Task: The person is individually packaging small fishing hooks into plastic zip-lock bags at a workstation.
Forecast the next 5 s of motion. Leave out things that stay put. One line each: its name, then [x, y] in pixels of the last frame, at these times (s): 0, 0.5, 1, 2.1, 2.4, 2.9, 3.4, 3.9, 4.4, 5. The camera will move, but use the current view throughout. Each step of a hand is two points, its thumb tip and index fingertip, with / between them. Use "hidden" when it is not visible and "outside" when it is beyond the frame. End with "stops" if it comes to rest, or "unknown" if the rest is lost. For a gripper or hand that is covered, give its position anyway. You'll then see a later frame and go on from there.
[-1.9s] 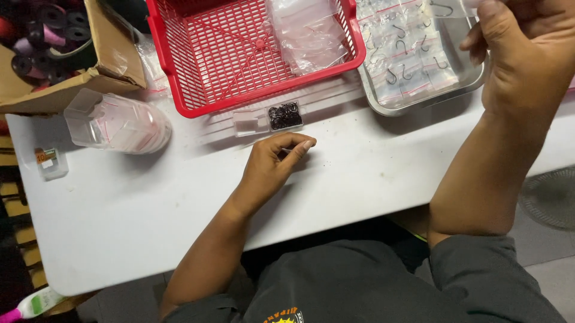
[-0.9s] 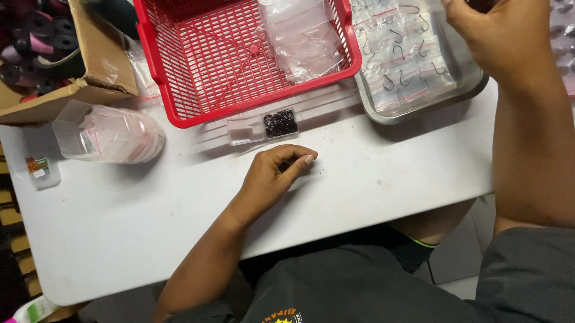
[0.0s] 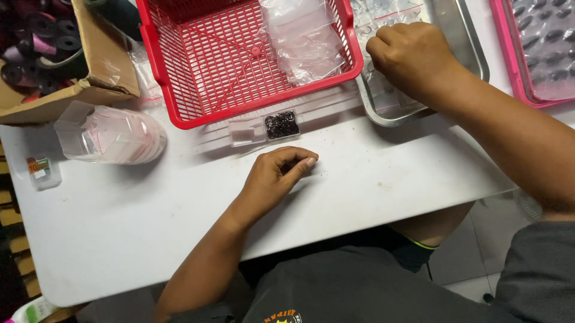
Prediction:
right hand: [394, 49]/[391, 56] [390, 47]/[396, 54] [462, 1]/[489, 12] outside/[441, 5] [388, 3]/[397, 20] [391, 40]/[385, 53] [390, 44]/[384, 54] [387, 42]/[383, 54] outside/[468, 9] [371, 66]/[362, 46]

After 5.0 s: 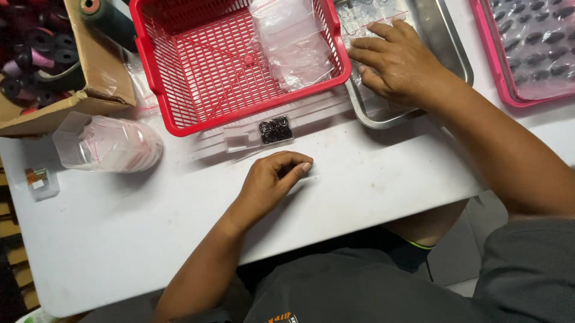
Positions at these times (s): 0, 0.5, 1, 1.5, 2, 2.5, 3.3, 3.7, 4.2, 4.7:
small empty zip-lock bag: hidden hidden hidden hidden hidden hidden hidden hidden [65, 122] [230, 126]
left hand: [308, 167]/[312, 165] [308, 167]/[312, 165] [308, 171]/[311, 166] [311, 173]/[312, 170] [311, 173]/[312, 170] [309, 175]/[312, 172] [114, 130]/[93, 122] [92, 129]/[83, 125] [47, 129]/[43, 122] [233, 131]/[229, 125]

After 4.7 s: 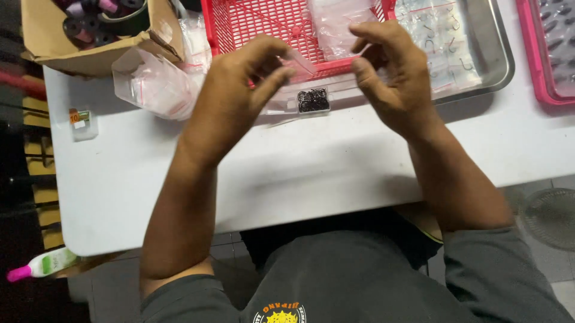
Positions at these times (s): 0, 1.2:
small empty zip-lock bag: [296, 66] [333, 78]
left hand: [298, 72]/[296, 64] [333, 98]/[323, 60]
right hand: [355, 59]/[353, 31] [350, 65]/[352, 84]

